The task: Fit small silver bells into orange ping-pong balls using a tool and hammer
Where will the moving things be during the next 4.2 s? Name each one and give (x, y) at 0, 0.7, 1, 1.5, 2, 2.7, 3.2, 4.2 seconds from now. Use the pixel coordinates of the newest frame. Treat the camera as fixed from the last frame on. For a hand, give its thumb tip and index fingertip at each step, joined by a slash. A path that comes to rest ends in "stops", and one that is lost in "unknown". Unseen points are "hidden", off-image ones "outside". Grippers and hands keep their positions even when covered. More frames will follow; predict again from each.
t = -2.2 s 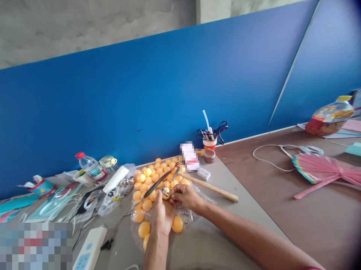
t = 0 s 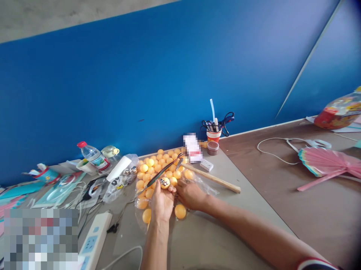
orange ping-pong ball studded with silver bells: (165, 183) (165, 181) (163, 182) (167, 179) (169, 178) stops
left hand: (161, 175)/(164, 179) (165, 176)/(166, 178) (162, 176)/(165, 177) (166, 176)/(166, 174) (168, 177)/(170, 177) (174, 178)/(173, 174) stops

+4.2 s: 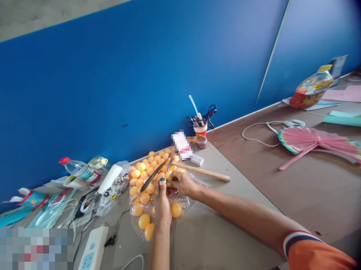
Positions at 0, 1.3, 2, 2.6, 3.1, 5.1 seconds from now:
left hand: (165, 180)/(163, 177) (153, 179)/(158, 177) (156, 180)/(158, 176) (158, 179)/(159, 176) (159, 179)/(161, 178) (163, 179)/(166, 178)
right hand: (166, 186)/(170, 186) (179, 194)/(176, 195) (172, 182)/(172, 185) (168, 177)/(169, 179) (167, 183)/(168, 182) (166, 183)/(170, 183)

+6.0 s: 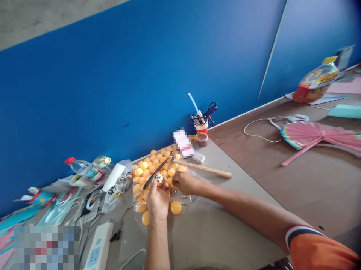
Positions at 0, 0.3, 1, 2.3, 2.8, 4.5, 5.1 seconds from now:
right hand: (177, 185)/(174, 188) (173, 180)/(170, 180) (168, 184)/(169, 185) (168, 181)/(172, 180) (173, 182)/(175, 182) unknown

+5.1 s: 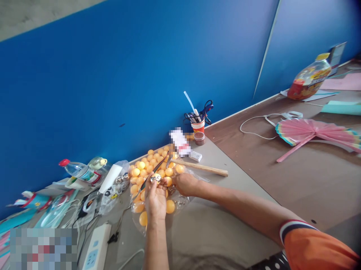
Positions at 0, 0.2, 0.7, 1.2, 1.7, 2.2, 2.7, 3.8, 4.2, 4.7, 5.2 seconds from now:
left hand: (156, 178)/(154, 172) (156, 178)/(153, 173) (157, 178)/(155, 173) (162, 178)/(159, 173) stops
right hand: (178, 189)/(176, 189) (180, 192)/(178, 193) (175, 180)/(173, 182) (167, 181)/(168, 181) (167, 181)/(168, 184) (164, 182)/(168, 180) stops

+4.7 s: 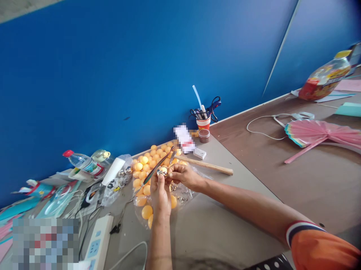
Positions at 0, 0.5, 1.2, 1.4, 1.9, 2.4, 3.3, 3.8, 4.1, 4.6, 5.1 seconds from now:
right hand: (166, 175)/(170, 176) (166, 176)/(172, 177) (165, 176)/(173, 175) (166, 174)/(173, 174) (170, 169)/(177, 170) (167, 171)/(170, 172) (169, 162)/(173, 170) (172, 172)/(175, 175) (174, 176)/(174, 178) (181, 184)/(177, 182) (181, 186)/(178, 185)

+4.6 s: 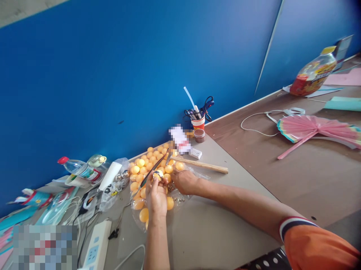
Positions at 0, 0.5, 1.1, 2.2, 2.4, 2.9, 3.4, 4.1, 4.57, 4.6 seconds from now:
left hand: (158, 175)/(155, 172) (159, 174)/(157, 173) (160, 175)/(157, 173) (159, 174)/(156, 173) (160, 174)/(157, 172) (165, 175)/(161, 171) (164, 175)/(160, 169) (166, 176)/(160, 169) stops
right hand: (178, 185)/(174, 183) (178, 187)/(175, 186) (172, 181)/(171, 182) (168, 176)/(169, 172) (165, 174)/(169, 173) (166, 174)/(166, 174) (166, 176)/(164, 178) (167, 176)/(165, 178) stops

